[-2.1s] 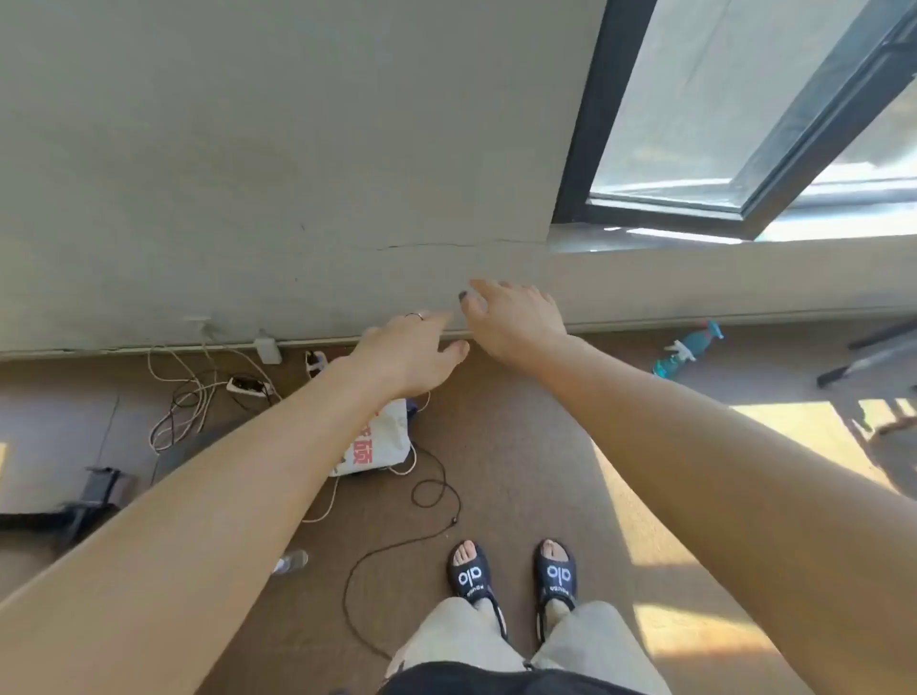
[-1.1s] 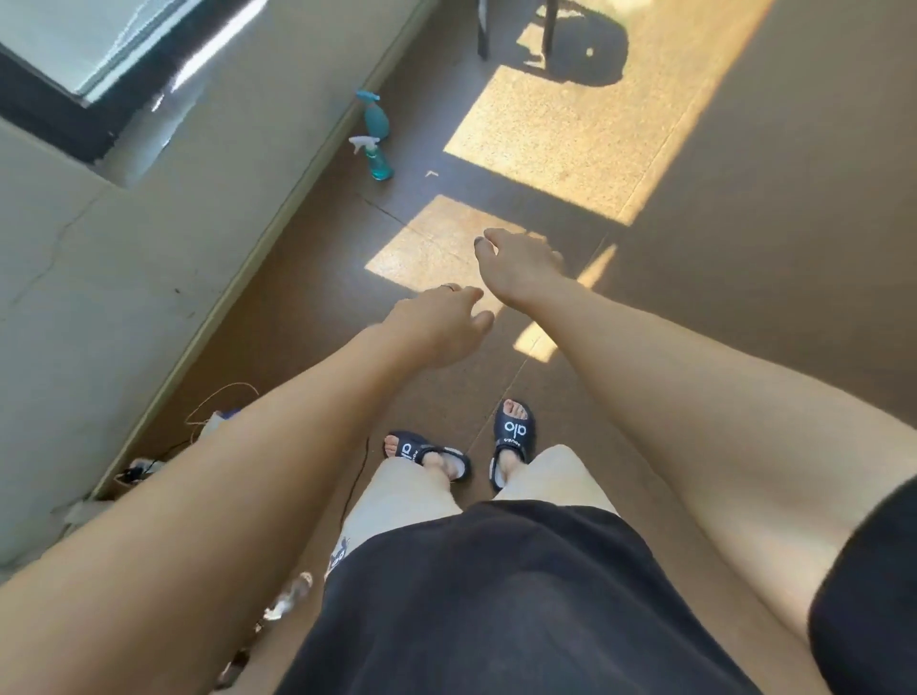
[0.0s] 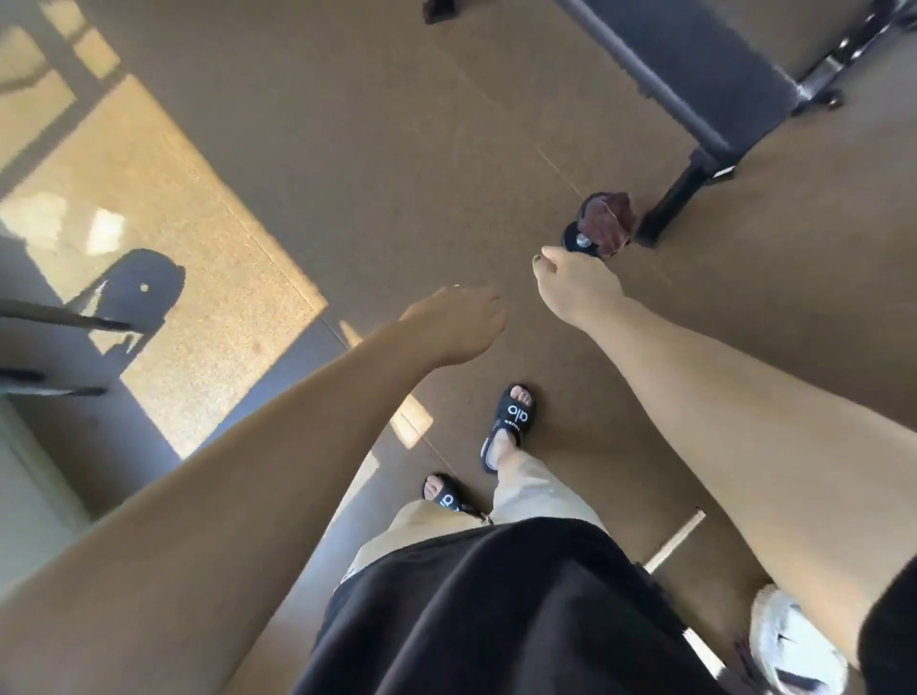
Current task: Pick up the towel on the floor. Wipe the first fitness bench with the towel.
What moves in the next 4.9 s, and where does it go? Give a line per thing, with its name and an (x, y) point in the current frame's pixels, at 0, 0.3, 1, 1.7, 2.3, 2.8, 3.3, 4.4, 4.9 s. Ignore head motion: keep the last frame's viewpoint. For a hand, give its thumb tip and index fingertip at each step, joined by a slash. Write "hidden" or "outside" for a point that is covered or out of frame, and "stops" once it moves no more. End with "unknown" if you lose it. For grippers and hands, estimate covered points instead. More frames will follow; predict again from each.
brown towel: (608, 222) (608, 222) (608, 222) (608, 222) (611, 219) (653, 172) (759, 89) (737, 86) (759, 87)
left hand: (499, 307)/(492, 302) (565, 237)/(555, 230) (621, 109)/(615, 115) (613, 193)/(609, 186) (612, 210)/(604, 206) (682, 144)/(678, 153) (704, 78)/(705, 77) (686, 82)/(693, 80) (688, 78)/(689, 81)
right hand: (544, 255)/(546, 249) (609, 200)/(609, 202) (660, 146)/(670, 152) (604, 213)/(630, 192) (586, 229)/(615, 205) (661, 163)/(673, 157) (720, 85)/(755, 68) (715, 70)/(728, 69) (745, 62)/(760, 62)

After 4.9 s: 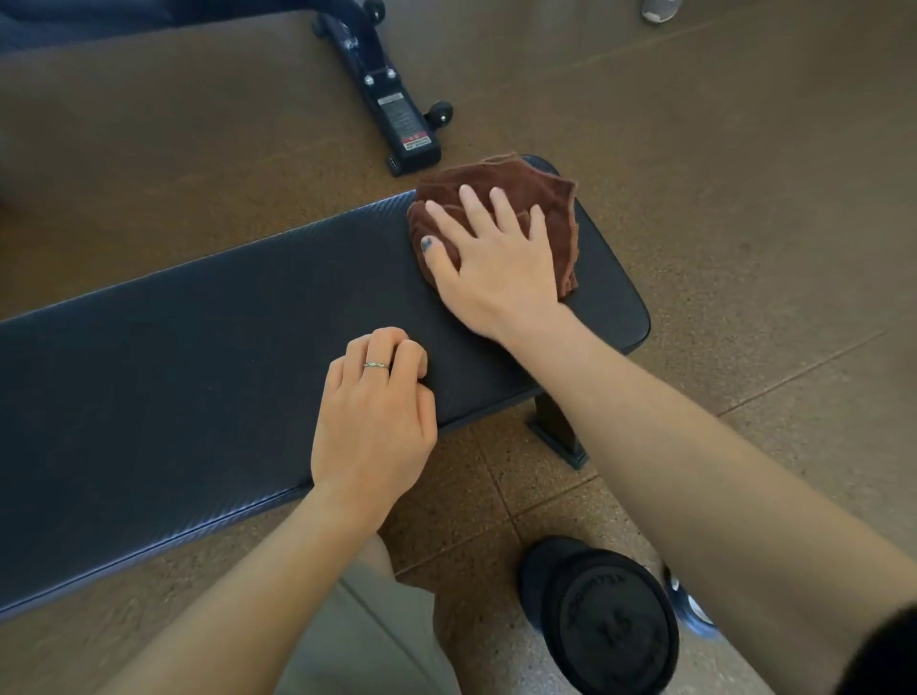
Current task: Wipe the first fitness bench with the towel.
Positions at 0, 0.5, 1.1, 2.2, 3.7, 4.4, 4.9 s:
brown towel: (496, 226) (500, 194) (534, 210) (516, 325) (503, 320) (443, 338) (431, 339)
left hand: (411, 379)/(411, 371) (407, 381)/(407, 378) (405, 382)/(407, 378) (381, 382)/(380, 356) (327, 394)/(314, 361) stops
right hand: (433, 238)/(434, 205) (455, 187)/(443, 167) (481, 212)/(488, 180) (469, 354)/(473, 310) (436, 342)/(454, 297) (392, 390)/(384, 346) (378, 366)/(382, 324)

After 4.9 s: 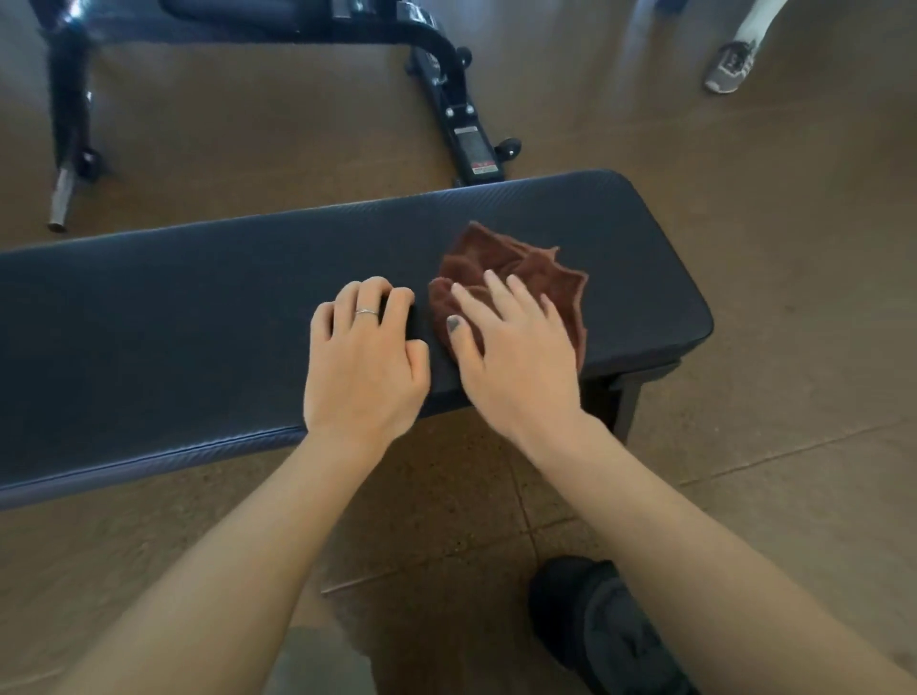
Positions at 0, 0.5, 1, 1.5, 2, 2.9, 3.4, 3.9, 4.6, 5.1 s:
brown towel: (510, 298) (506, 296) (421, 262) (369, 257) (530, 201) (402, 285) (249, 370) (316, 330) (256, 236) (146, 267)
left hand: (408, 332)/(398, 307) (318, 355)/(310, 322) (311, 352)/(307, 314) (306, 345)/(299, 309) (304, 347)/(300, 316) (302, 354)/(303, 317) (85, 391)/(81, 371) (84, 394)/(92, 378) stops
right hand: (461, 310)/(463, 282) (457, 298)/(474, 270) (371, 254)/(382, 231) (318, 260)/(318, 239) (493, 178)/(499, 170) (367, 322)/(362, 294) (186, 424)/(198, 381) (261, 371)/(269, 333) (215, 241)/(222, 225) (76, 293)/(83, 267)

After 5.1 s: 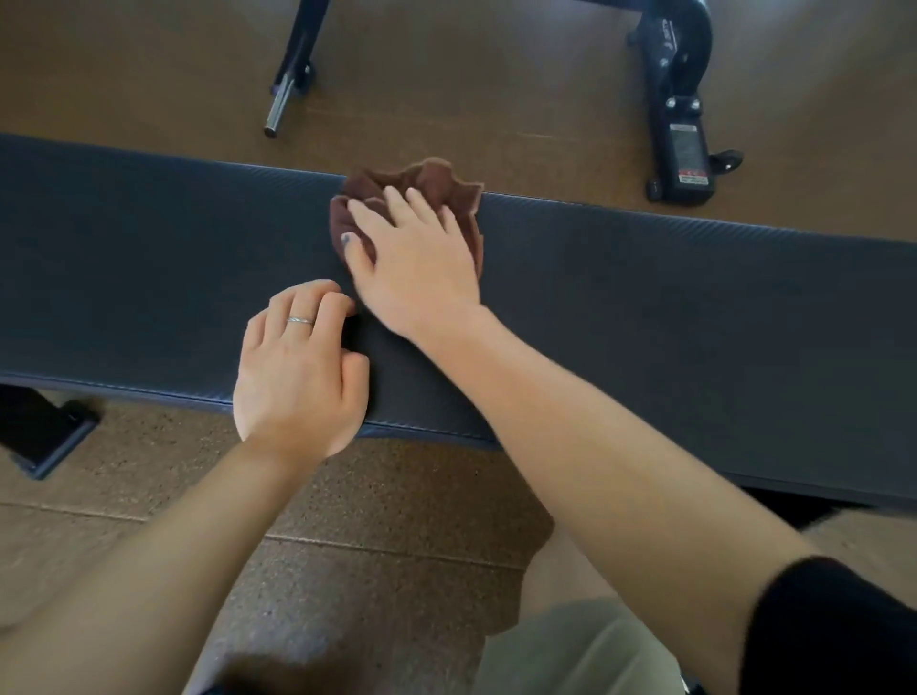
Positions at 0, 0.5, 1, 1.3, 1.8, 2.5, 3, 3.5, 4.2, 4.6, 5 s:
brown towel: (408, 225) (465, 283) (398, 275) (338, 317) (315, 261) (536, 230) (408, 234) (360, 286) (590, 353) (358, 329) (310, 339)
left hand: (342, 348)/(342, 320) (347, 340)/(352, 317) (201, 305)/(204, 299) (199, 311)/(202, 298) (190, 306)/(203, 303) (184, 300)/(201, 310) (186, 303)/(202, 311) (194, 306)/(208, 311) (195, 307)/(211, 313) stops
right hand: (352, 237)/(354, 208) (409, 302)/(419, 263) (343, 276)/(360, 238) (277, 335)/(310, 293) (246, 272)/(272, 229) (484, 199)/(516, 182) (360, 233)/(380, 200) (297, 292)/(325, 256) (533, 334)/(569, 308) (305, 344)/(335, 304) (237, 350)/(274, 312)

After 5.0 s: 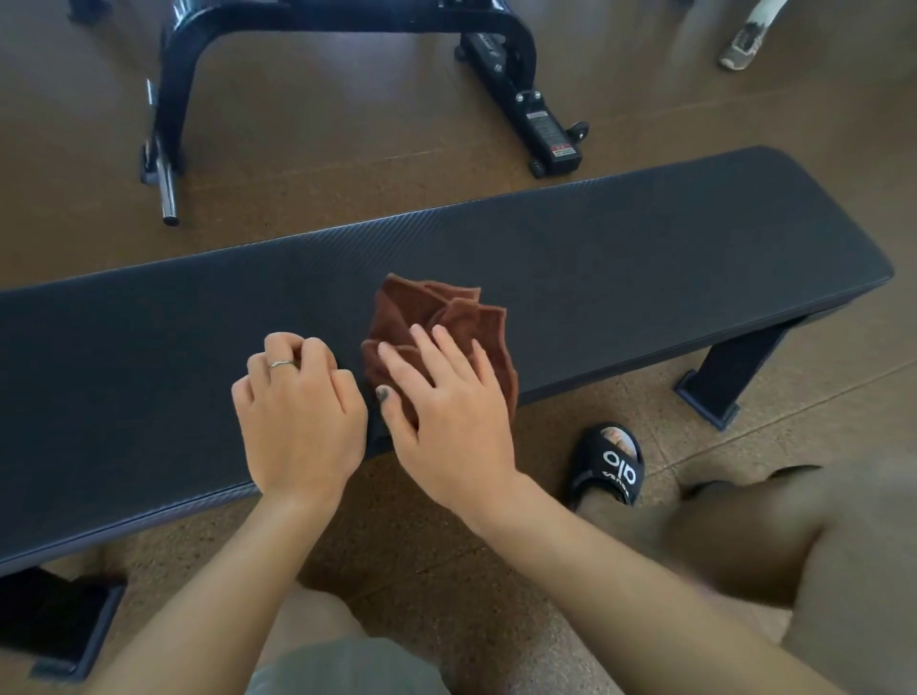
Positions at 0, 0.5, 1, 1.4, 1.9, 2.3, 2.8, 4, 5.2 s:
brown towel: (441, 350) (402, 266) (342, 252) (541, 206) (526, 245) (447, 227) (388, 349) (342, 387) (112, 368)
left hand: (326, 368)/(323, 376) (324, 368)/(324, 378) (305, 364)/(316, 380) (307, 370)/(319, 391) (308, 374)/(321, 389) (306, 372)/(317, 385) (152, 424)/(156, 427) (18, 446)/(48, 439) (7, 454)/(24, 440)
right hand: (392, 381)/(391, 344) (355, 271)/(353, 247) (296, 261)/(283, 242) (507, 194)/(502, 180) (496, 271)/(479, 244) (404, 228)/(391, 207) (366, 408)/(336, 383) (326, 460)/(290, 427) (71, 413)/(46, 406)

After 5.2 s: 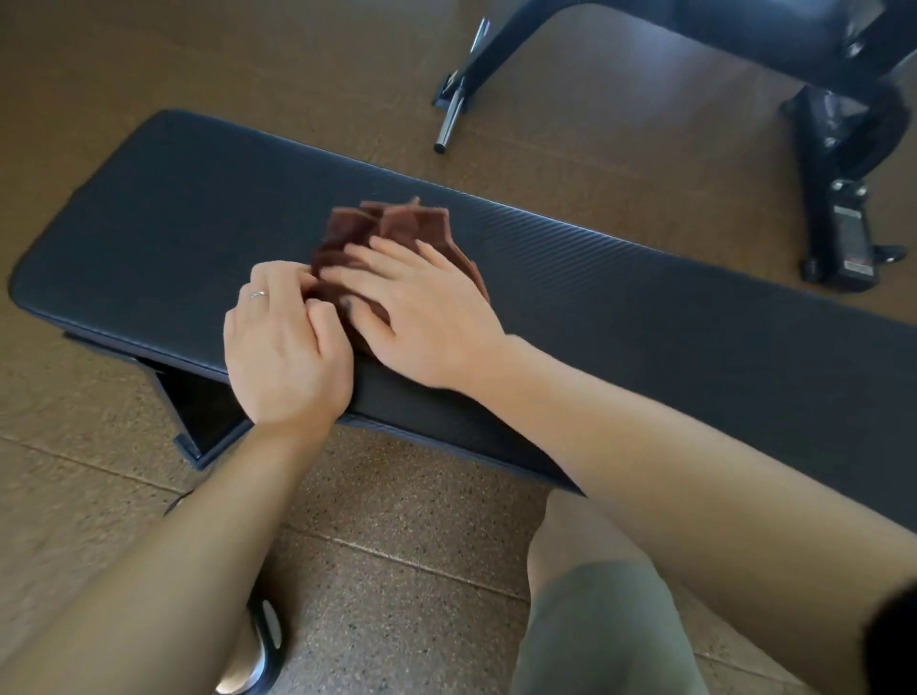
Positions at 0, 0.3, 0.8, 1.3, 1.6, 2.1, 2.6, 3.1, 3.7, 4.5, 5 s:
brown towel: (397, 272) (446, 213) (469, 213) (631, 262) (413, 219) (457, 261) (375, 264) (302, 279) (283, 201) (291, 192) (340, 191)
left hand: (301, 302)/(311, 295) (303, 306)/(317, 302) (312, 305)/(322, 300) (317, 307)/(321, 303) (311, 308)/(320, 308) (282, 288)/(288, 295) (184, 257)/(189, 264) (173, 254)/(190, 265) (166, 263)/(172, 276) stops
right hand: (355, 295)/(335, 275) (409, 224)/(399, 198) (422, 195)/(414, 174) (595, 238)/(590, 211) (361, 225)/(360, 195) (407, 256)/(415, 224) (319, 256)/(335, 223) (238, 280)/(256, 246) (225, 198)/(235, 174) (228, 188)/(244, 159) (286, 170)/(301, 146)

